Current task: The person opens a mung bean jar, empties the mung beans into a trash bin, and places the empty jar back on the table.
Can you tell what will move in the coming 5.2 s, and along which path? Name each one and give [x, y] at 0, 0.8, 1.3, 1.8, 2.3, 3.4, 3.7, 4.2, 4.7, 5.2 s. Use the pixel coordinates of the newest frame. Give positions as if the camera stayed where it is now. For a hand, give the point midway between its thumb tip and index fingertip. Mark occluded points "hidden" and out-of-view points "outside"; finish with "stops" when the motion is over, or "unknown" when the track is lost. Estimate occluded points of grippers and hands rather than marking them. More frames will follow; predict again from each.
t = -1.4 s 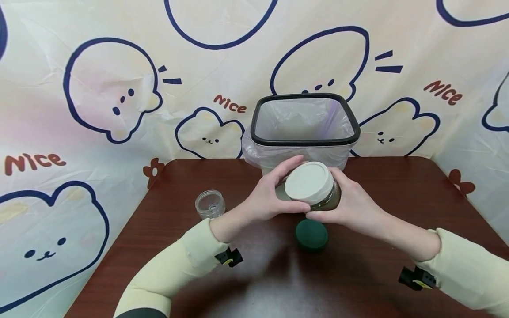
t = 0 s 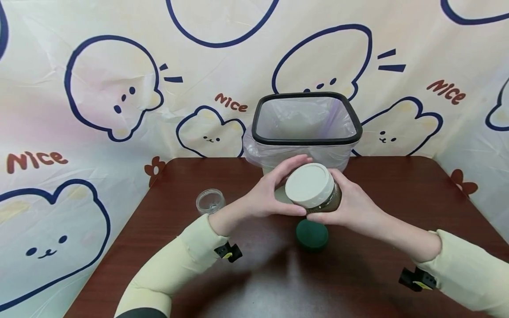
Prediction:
white jar lid: [309, 184] [306, 184] [308, 183] [306, 187] [308, 181] [306, 182] [307, 186] [308, 183] [302, 175] [278, 190]
left hand: [302, 181] [306, 184] [305, 182] [305, 186] [304, 180] [303, 182] [301, 181] [305, 183] [297, 178] [276, 190]

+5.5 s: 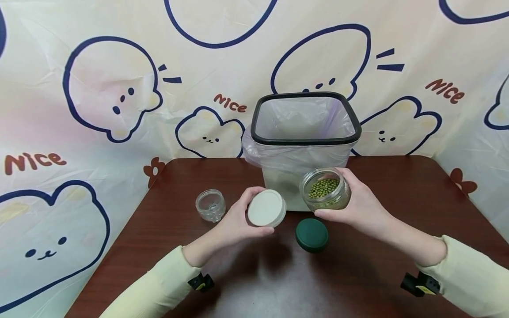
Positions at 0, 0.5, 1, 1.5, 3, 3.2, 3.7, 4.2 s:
clear jar of mung beans: [325, 190] [328, 191] [328, 191] [328, 192] [337, 189] [338, 188] [342, 187] [351, 176]
white jar lid: [266, 208] [257, 226] [253, 234] stops
left hand: [265, 210] [253, 228] [249, 235] [248, 236] [247, 156] [264, 146] [277, 146] [277, 150]
right hand: [316, 190] [318, 191] [318, 191] [318, 192] [327, 188] [329, 188] [331, 187] [343, 176]

